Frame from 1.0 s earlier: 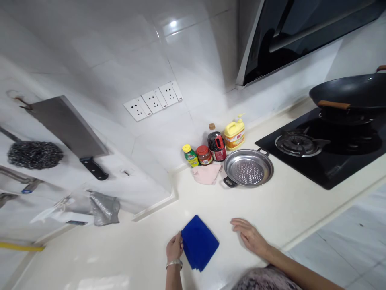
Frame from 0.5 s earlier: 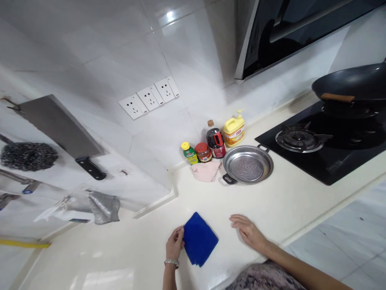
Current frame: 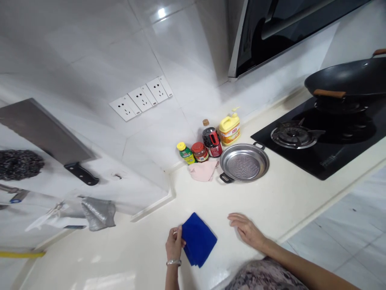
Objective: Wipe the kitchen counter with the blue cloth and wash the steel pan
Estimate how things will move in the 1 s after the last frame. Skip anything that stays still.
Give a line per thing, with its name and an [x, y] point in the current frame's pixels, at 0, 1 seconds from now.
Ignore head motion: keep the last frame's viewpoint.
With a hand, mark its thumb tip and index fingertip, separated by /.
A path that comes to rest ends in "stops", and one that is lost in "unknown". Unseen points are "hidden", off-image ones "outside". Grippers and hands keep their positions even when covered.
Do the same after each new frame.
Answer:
left hand: [182, 226]/[181, 232] [187, 243]/[178, 244]

